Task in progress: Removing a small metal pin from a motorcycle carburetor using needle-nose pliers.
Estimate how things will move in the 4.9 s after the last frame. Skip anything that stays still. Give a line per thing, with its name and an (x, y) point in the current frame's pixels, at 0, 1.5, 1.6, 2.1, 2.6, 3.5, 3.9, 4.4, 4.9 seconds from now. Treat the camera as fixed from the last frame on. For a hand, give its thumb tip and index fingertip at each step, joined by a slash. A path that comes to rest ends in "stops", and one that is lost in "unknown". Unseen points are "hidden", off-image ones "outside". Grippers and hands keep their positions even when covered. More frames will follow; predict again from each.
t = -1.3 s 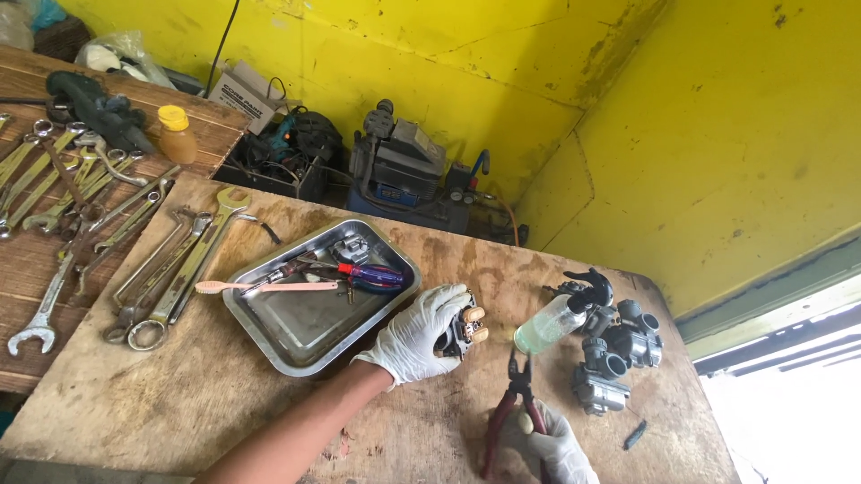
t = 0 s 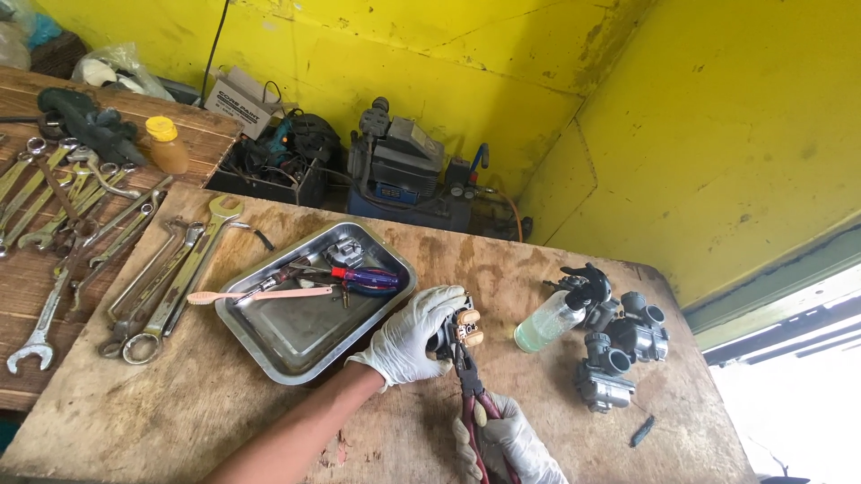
red-handled pliers: (474, 397) (474, 398) (474, 397) (473, 397) (475, 394) (475, 397) (475, 395) (476, 395) (502, 399)
right hand: (467, 420)/(473, 419) (474, 437)/(466, 415) (472, 436)/(466, 414) (481, 449)/(476, 421) (473, 422)/(473, 422) (482, 446)/(484, 421) (469, 415)/(475, 423) (485, 426)/(473, 427) (496, 415)/(511, 420)

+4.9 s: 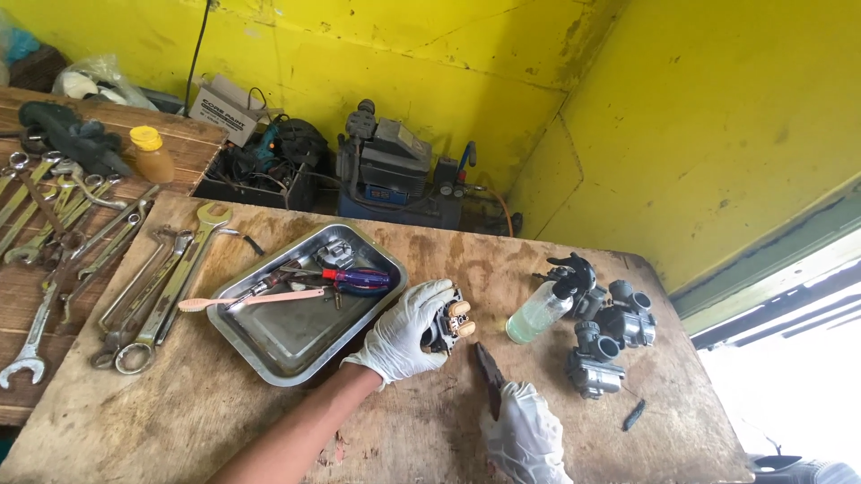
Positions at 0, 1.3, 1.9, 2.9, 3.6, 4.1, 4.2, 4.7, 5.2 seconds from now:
carburetor with tan floats: (445, 324) (443, 332) (325, 304) (316, 314) (313, 319) (316, 320) (314, 320) (322, 322) (316, 312)
left hand: (448, 344)/(455, 292) (407, 304)/(388, 234) (256, 232)/(249, 198) (319, 244)/(317, 228) (337, 261)/(317, 283) (339, 262)/(325, 276) (339, 261)/(329, 275) (341, 259)/(340, 255) (318, 290)/(312, 272)
right hand: (490, 406)/(505, 410) (439, 340)/(461, 321) (306, 325)/(345, 293) (299, 344)/(322, 306) (308, 351)/(320, 307) (305, 363)/(326, 305) (306, 358)/(327, 305) (317, 345)/(342, 302) (315, 345)/(339, 302)

